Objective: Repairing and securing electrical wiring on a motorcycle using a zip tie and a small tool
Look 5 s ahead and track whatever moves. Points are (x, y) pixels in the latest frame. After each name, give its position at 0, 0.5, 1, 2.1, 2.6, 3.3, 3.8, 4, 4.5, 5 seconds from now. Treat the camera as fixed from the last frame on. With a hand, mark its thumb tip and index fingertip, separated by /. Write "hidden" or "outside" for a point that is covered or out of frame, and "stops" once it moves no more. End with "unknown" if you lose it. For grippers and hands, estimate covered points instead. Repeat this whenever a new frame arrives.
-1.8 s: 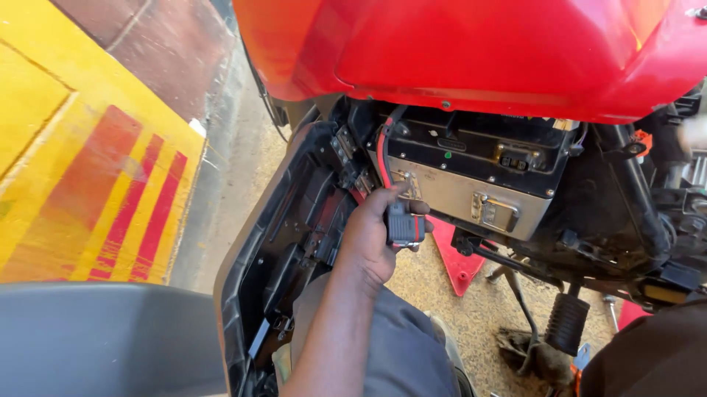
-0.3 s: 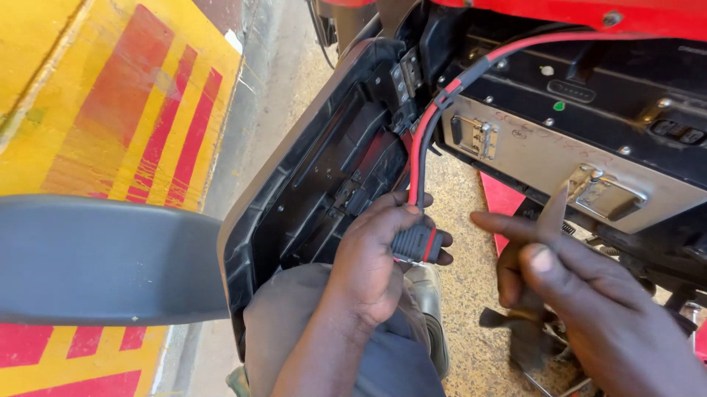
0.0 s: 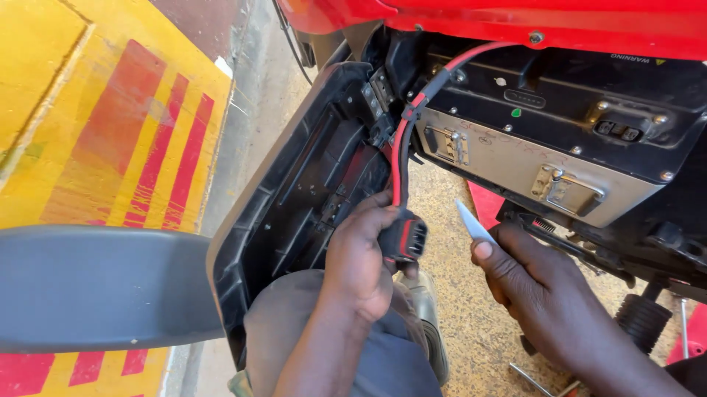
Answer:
black battery plug with red and black cable: (402, 235) (436, 224) (423, 232) (387, 223) (387, 228) (395, 235) (396, 228) (400, 228) (410, 238) (410, 241)
knife with wrapped handle: (476, 228) (475, 239) (467, 236) (435, 252) (430, 249) (432, 252) (432, 250) (438, 241) (448, 252) (439, 257)
left hand: (394, 212)/(403, 198) (443, 239)/(429, 181) (422, 260)/(435, 194) (401, 240)/(410, 210) (401, 244)/(409, 218) (398, 251)/(416, 224) (412, 236)/(411, 214) (425, 227)/(413, 206) (424, 243)/(424, 229) (417, 250)/(422, 233)
right hand: (476, 247)/(488, 279) (459, 260)/(456, 276) (471, 250)/(446, 266) (447, 262)/(462, 262) (440, 263)/(481, 277) (444, 267)/(479, 271) (446, 270)/(470, 265) (454, 265)/(473, 258) (456, 267)/(499, 278) (449, 275)/(481, 276)

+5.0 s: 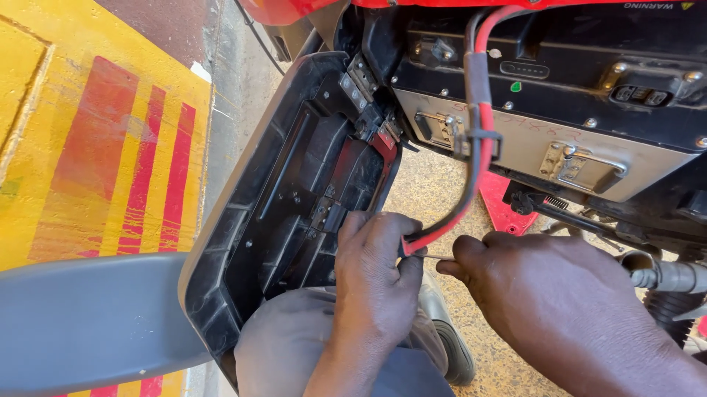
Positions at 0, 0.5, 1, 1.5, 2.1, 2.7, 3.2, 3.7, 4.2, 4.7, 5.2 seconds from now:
black battery plug with red and black cable: (407, 246) (397, 239) (402, 241) (430, 245) (431, 250) (410, 247) (403, 244) (401, 254) (395, 255) (409, 271) (394, 251)
knife with wrapped handle: (441, 258) (438, 246) (451, 248) (449, 261) (443, 265) (439, 246) (444, 240) (442, 261) (439, 258) (449, 271) (439, 253)
left hand: (416, 254)/(418, 236) (423, 236)/(401, 222) (433, 239)/(413, 227) (424, 261)/(423, 245) (412, 268)/(416, 257) (430, 247)/(424, 236) (433, 249)/(424, 197) (414, 273)/(440, 227) (408, 276)/(436, 229) (407, 294)/(453, 253) (412, 266)/(431, 232)
right hand: (454, 278)/(489, 274) (475, 264)/(487, 267) (462, 268)/(495, 265) (476, 277)/(493, 275) (464, 280)/(483, 280) (489, 264)/(490, 268) (453, 254)/(501, 275) (451, 275)/(509, 286) (453, 273)/(503, 275) (458, 286)/(495, 279) (446, 270)/(493, 271)

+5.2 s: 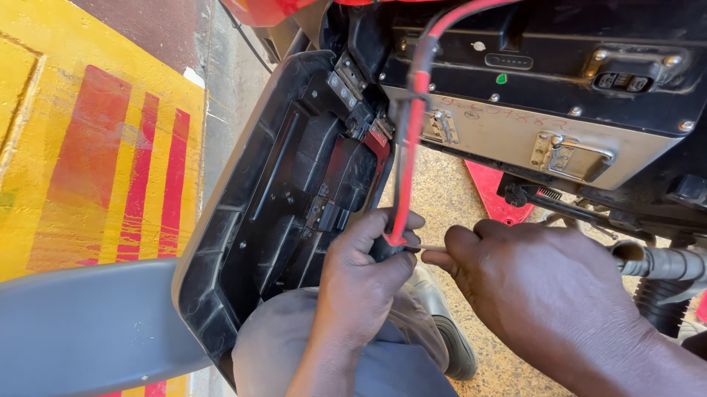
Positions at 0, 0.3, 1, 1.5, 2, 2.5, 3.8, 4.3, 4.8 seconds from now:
black battery plug with red and black cable: (387, 247) (409, 274) (397, 247) (400, 247) (421, 241) (415, 249) (404, 243) (389, 237) (397, 238)
knife with wrapped handle: (432, 247) (439, 273) (434, 247) (436, 244) (442, 226) (446, 237) (449, 227) (431, 234) (424, 243)
left hand: (405, 261)/(423, 227) (408, 292)/(434, 272) (414, 257)/(428, 231) (423, 251)/(426, 231) (442, 265)/(432, 212) (420, 275)/(425, 222) (423, 269)/(433, 205) (391, 261)/(404, 216) (386, 260)/(406, 225)
right hand: (439, 264)/(485, 263) (480, 277)/(500, 304) (448, 257)/(489, 264) (456, 257)/(490, 260) (456, 240)/(488, 243) (452, 251)/(499, 254) (452, 243)/(498, 239) (444, 247)/(501, 258) (437, 255)/(488, 262)

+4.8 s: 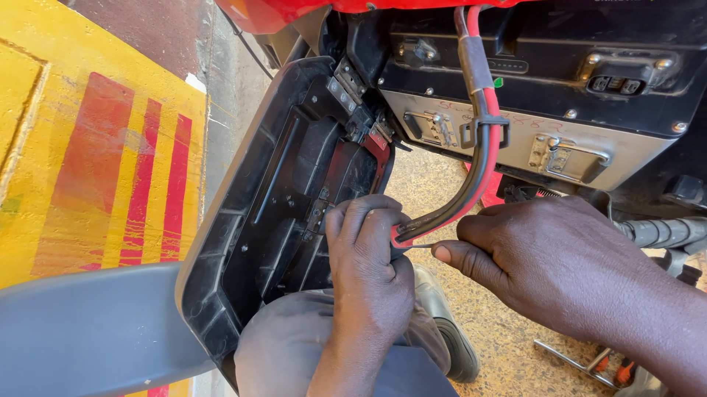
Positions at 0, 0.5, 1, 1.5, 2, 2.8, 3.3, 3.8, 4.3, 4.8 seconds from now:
black battery plug with red and black cable: (398, 241) (409, 245) (412, 247) (411, 248) (410, 247) (394, 244) (401, 249) (402, 252) (412, 240) (417, 242)
knife with wrapped handle: (424, 246) (429, 254) (427, 259) (429, 258) (438, 245) (432, 246) (433, 253) (425, 263) (434, 249) (442, 238)
left hand: (387, 263)/(406, 228) (392, 266)/(412, 238) (391, 269)/(408, 244) (392, 278)/(409, 244) (417, 257)/(405, 227) (410, 251)/(413, 231) (399, 260)/(415, 241) (382, 276)/(404, 250) (411, 257)/(407, 229) (430, 252)/(404, 227)
right hand: (438, 258)/(488, 264) (441, 263)/(468, 259) (437, 273)/(470, 270) (437, 270)/(480, 268) (441, 256)/(485, 266) (445, 253)/(498, 282) (444, 261)/(495, 280) (438, 270)/(466, 279) (447, 261)/(485, 271) (458, 249)/(487, 264)

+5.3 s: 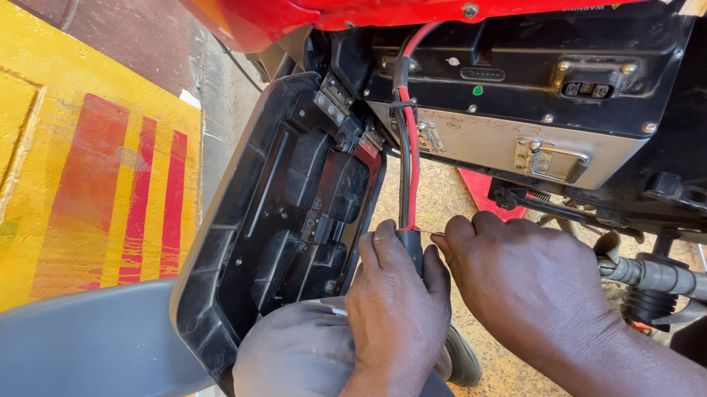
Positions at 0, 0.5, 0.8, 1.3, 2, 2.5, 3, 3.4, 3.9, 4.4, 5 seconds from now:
black battery plug with red and black cable: (411, 246) (400, 249) (410, 244) (397, 249) (414, 247) (413, 247) (412, 241) (416, 240) (387, 235) (366, 234) (371, 244)
knife with wrapped handle: (433, 233) (430, 237) (434, 227) (428, 235) (435, 229) (432, 226) (437, 219) (432, 218) (434, 212) (413, 231) (420, 232)
left hand: (430, 251)/(392, 224) (423, 254)/(394, 226) (433, 246)/(404, 225) (415, 259)/(405, 230) (436, 257)/(413, 233) (436, 257)/(407, 225) (434, 258)/(415, 226) (435, 258)/(400, 213) (400, 249)/(378, 204) (387, 241)/(360, 221) (373, 257)/(385, 219)
right hand: (448, 240)/(480, 256) (448, 247)/(478, 252) (468, 241)/(479, 249) (444, 248)/(479, 247) (442, 248)/(475, 246) (436, 242)/(468, 247) (446, 233)/(479, 236) (434, 230)/(460, 237) (438, 224)/(478, 228) (435, 240)/(457, 242) (436, 242)/(466, 245)

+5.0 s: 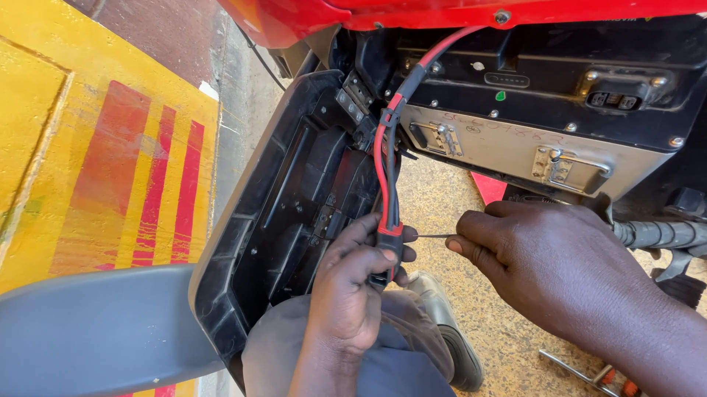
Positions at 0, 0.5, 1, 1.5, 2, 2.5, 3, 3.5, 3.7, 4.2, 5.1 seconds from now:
black battery plug with red and black cable: (388, 245) (393, 275) (401, 286) (405, 290) (405, 287) (410, 258) (410, 251) (402, 247) (405, 251) (414, 257) (412, 250)
knife with wrapped handle: (437, 236) (441, 253) (445, 270) (446, 280) (436, 280) (433, 249) (434, 238) (438, 242) (436, 243) (435, 243) (447, 237)
left hand: (389, 258)/(402, 221) (408, 301)/(422, 260) (409, 320)/(431, 278) (410, 327)/(433, 292) (413, 314)/(430, 284) (432, 279)/(426, 249) (434, 261)/(424, 234) (425, 256)/(415, 228) (439, 262)/(409, 227) (440, 272)/(424, 256) (416, 261)/(412, 214)
right hand: (453, 247)/(483, 252) (451, 268)/(486, 260) (467, 286)/(471, 268) (460, 290)/(492, 279) (453, 296)/(472, 286) (454, 265)/(475, 265) (434, 250)/(468, 277) (445, 253)/(485, 267) (448, 255)/(481, 269) (448, 258)/(479, 262) (455, 246)/(498, 264)

